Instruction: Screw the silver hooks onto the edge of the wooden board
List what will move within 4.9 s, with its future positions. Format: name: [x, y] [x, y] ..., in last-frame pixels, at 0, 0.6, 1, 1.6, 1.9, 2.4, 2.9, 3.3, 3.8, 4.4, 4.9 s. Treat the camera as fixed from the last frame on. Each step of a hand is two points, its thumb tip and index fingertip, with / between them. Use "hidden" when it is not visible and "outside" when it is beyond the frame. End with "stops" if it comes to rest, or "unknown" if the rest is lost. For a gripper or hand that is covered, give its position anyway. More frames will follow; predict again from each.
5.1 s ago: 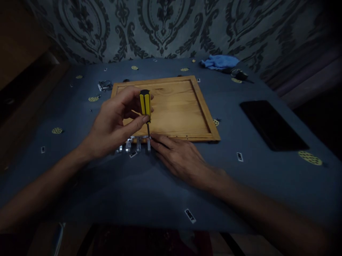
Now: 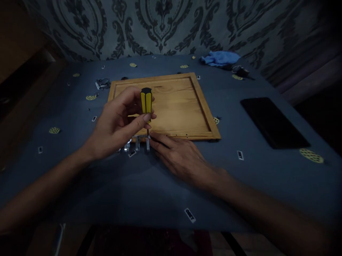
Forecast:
left hand: [160, 118]/[156, 106] [160, 122]/[152, 111] [157, 116]/[152, 98] [157, 115]/[150, 97] [159, 117]/[151, 98] [159, 122]/[151, 109] [159, 124]/[150, 112] [153, 119]/[154, 99] [153, 118]/[151, 98] [156, 120]/[149, 106] [161, 123]/[150, 110]

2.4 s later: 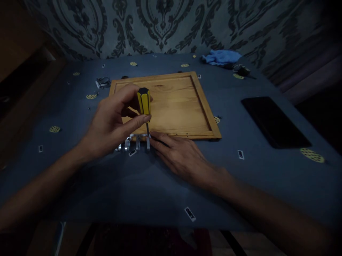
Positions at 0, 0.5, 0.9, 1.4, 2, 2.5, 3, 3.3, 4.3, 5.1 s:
left hand: [160, 121]/[152, 108] [160, 123]/[151, 110] [154, 118]/[155, 98] [154, 117]/[152, 96] [156, 118]/[149, 105] [162, 122]/[151, 109] [156, 120]/[151, 103] [158, 116]/[149, 98] [158, 121]/[150, 109] [154, 120]/[153, 103]

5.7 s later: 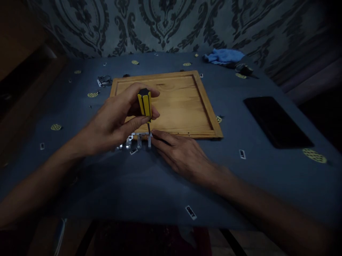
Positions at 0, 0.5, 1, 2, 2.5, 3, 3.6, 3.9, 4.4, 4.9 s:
left hand: [160, 119]/[162, 97] [165, 113]/[147, 103] [166, 116]/[152, 105] [160, 120]/[153, 110] [160, 122]/[154, 118] [160, 124]/[154, 118] [163, 119]/[153, 112] [160, 116]/[154, 102] [158, 118]/[163, 99] [161, 113]/[154, 97]

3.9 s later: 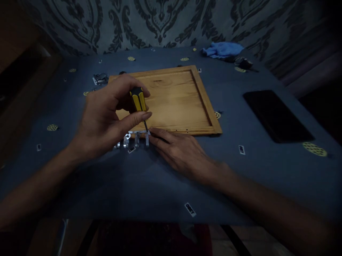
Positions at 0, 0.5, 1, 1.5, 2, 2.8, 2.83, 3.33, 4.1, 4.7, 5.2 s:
yellow and black screwdriver: [142, 110] [143, 111] [138, 105] [142, 110] [142, 109] [156, 106] [156, 106] [163, 109] [155, 109] [149, 113] [137, 110]
left hand: [156, 113]/[150, 98] [154, 115]/[158, 95] [157, 110]/[149, 93] [152, 113]/[151, 100] [154, 113]/[150, 103] [144, 154]/[136, 133] [144, 154]/[136, 134] [142, 149]/[137, 134] stops
right hand: [157, 145]/[146, 138] [158, 145]/[147, 138] [159, 146]/[147, 138] [160, 145]/[146, 138] [162, 138]/[148, 130] [147, 116]/[145, 115] [147, 116]/[145, 114] [152, 116]/[148, 113] [140, 119]/[139, 112] [135, 122]/[136, 117] [123, 118]/[128, 116]

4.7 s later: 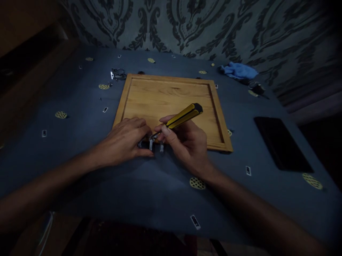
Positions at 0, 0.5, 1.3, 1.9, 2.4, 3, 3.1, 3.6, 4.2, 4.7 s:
yellow and black screwdriver: [175, 122] [167, 117] [165, 119] [161, 120] [160, 120] [155, 121] [157, 123] [165, 120] [200, 126] [171, 119]
right hand: [160, 128]/[159, 122] [152, 123]/[153, 121] [177, 46]/[150, 96] [164, 50]/[138, 98] unknown

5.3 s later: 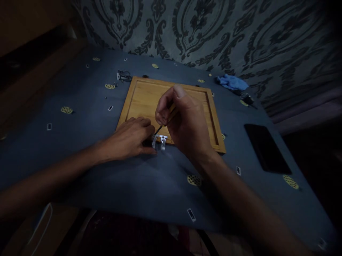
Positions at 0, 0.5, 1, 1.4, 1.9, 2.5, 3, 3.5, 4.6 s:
yellow and black screwdriver: [170, 116] [168, 119] [172, 115] [172, 117] [178, 117] [204, 129] [200, 126] [199, 124] [194, 123]
left hand: [158, 151]/[149, 139] [156, 150]/[152, 138] [156, 151]/[150, 138] [155, 150]/[150, 137] [155, 151]/[149, 138] [162, 158]/[156, 138] [165, 152]/[157, 138] stops
right hand: [172, 76]/[162, 112] [165, 83]/[167, 119] [170, 73]/[176, 116] [171, 71]/[174, 113] [184, 62]/[182, 113] [215, 83]/[210, 130] [206, 83]/[203, 126] [206, 82]/[203, 125] [192, 87]/[194, 126]

